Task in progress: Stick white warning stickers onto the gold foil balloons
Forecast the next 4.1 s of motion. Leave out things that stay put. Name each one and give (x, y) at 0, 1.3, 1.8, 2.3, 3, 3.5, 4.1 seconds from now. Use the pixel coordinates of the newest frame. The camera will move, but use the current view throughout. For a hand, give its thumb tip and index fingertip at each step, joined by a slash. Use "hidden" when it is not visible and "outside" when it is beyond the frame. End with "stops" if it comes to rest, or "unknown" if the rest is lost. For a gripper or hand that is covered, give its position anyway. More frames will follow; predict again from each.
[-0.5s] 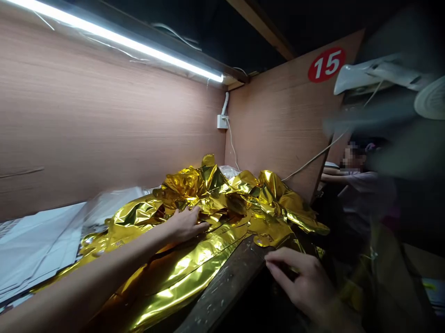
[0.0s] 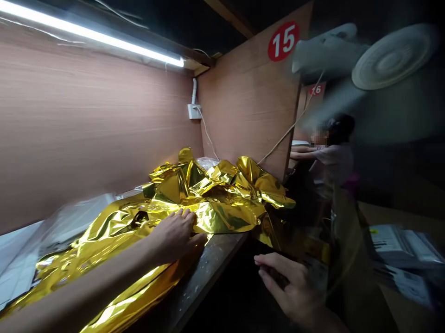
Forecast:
white warning sticker sheet: hidden outside (301, 329) outside outside outside outside
gold foil balloon: (212, 213) (190, 210) (190, 210) (190, 210) (190, 210) hidden hidden
left hand: (208, 232)/(196, 223) outside unknown
right hand: (266, 273)/(256, 263) (290, 320)/(291, 315) (306, 326)/outside (373, 330)/outside outside/(153, 280) outside outside

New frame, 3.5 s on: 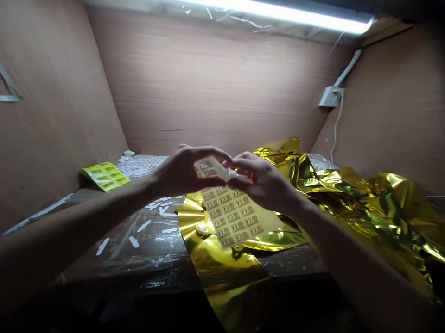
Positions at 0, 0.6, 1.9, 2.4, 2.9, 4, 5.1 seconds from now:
white warning sticker sheet: (233, 208) (219, 208) (156, 245) (170, 242) (174, 241) (147, 243) (200, 205)
gold foil balloon: (268, 222) (268, 222) (255, 209) (255, 204) (256, 201) (260, 194) (268, 189)
left hand: (225, 183)/(224, 165) (201, 186)/(205, 175) (206, 207)/(208, 206) (213, 199)/(215, 188) (212, 195)/(215, 188) (198, 202)/(196, 204) (197, 176)/(196, 168)
right hand: (227, 183)/(221, 167) (210, 179)/(206, 177) (229, 208)/(223, 199) (226, 195)/(219, 195) (225, 204)/(222, 202) (230, 187)/(236, 190) (211, 197)/(207, 191)

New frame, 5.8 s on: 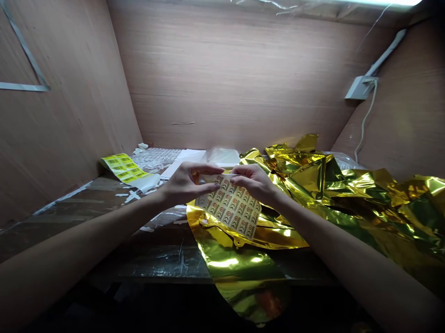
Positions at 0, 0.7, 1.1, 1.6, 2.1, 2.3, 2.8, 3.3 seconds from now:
left hand: (220, 188)/(224, 172) (223, 187)/(215, 175) (222, 184)/(212, 174) (222, 184)/(206, 178) (221, 186)/(205, 178) (223, 186)/(209, 175) stops
right hand: (231, 180)/(236, 187) (222, 184)/(223, 183) (226, 180)/(225, 180) (225, 182)/(225, 184) (225, 183)/(225, 183) (226, 184)/(226, 183) (226, 186)/(226, 184) (224, 191)/(230, 183)

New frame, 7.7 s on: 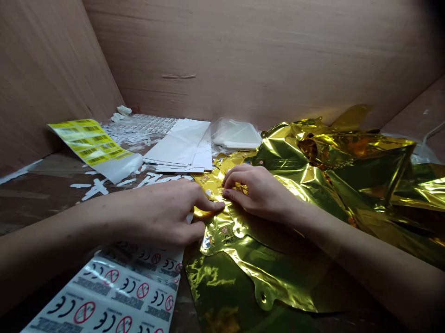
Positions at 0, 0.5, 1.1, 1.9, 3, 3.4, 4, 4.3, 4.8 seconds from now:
white warning sticker sheet: (118, 291) outside (159, 235) (155, 244) (149, 252) (87, 271) (230, 237) (239, 245) (227, 253)
gold foil balloon: (306, 180) (348, 201) (354, 262) (348, 239) (402, 152) stops
gold foil balloon: hidden hidden hidden hidden (299, 229) (368, 302) stops
left hand: (201, 224)/(211, 223) (198, 231)/(221, 226) (193, 204)/(197, 192) (201, 199)/(211, 188) (200, 206)/(207, 206) (190, 211)/(190, 202) (233, 168)/(213, 170) (228, 209)/(228, 184) (228, 206)/(227, 178)
right hand: (225, 191)/(226, 196) (230, 181)/(232, 185) (245, 235)/(249, 245) (259, 210)/(254, 195) (273, 172)/(275, 174) (240, 191)/(236, 196) (233, 233)/(224, 209) (237, 225)/(227, 200) (232, 206)/(228, 203)

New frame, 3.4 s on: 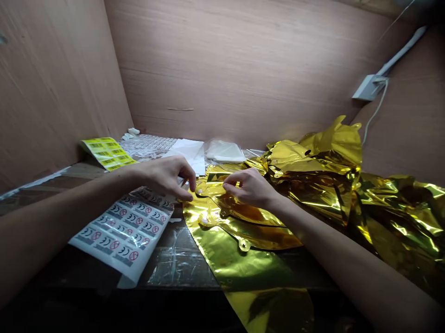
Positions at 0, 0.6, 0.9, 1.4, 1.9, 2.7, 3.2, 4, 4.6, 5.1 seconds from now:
white warning sticker sheet: (125, 231) (217, 203) (223, 209) (216, 215) (204, 211) (210, 203) (153, 189) (161, 240) hidden hidden
left hand: (192, 197)/(191, 193) (218, 163)/(208, 167) (216, 186)/(217, 176) (217, 186)/(216, 174) (209, 190)/(205, 174) (214, 178)/(209, 175) (174, 171)/(167, 174) (183, 216)/(205, 198) unknown
right hand: (225, 185)/(223, 191) (219, 199)/(214, 190) (221, 193)/(216, 185) (219, 186)/(217, 186) (223, 173)/(220, 174) (219, 181)/(216, 182) (220, 184)/(220, 189) (217, 187)/(216, 191) (217, 189)/(217, 194) unknown

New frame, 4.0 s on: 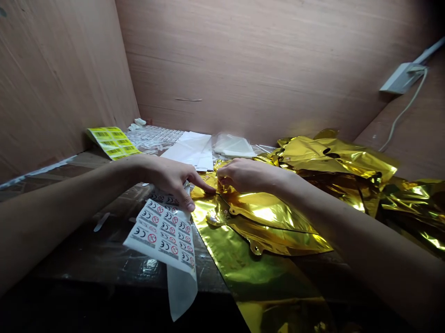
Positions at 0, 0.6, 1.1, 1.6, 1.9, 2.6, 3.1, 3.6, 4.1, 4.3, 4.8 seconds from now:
white warning sticker sheet: (165, 236) hidden hidden (155, 225) (166, 222) (134, 232) (153, 254) (164, 252) (169, 252) (197, 232) (222, 181)
gold foil balloon: (275, 211) (270, 210) (274, 213) (278, 215) (276, 207) (283, 211) (280, 204) (294, 179) (304, 164) (341, 163) (341, 163)

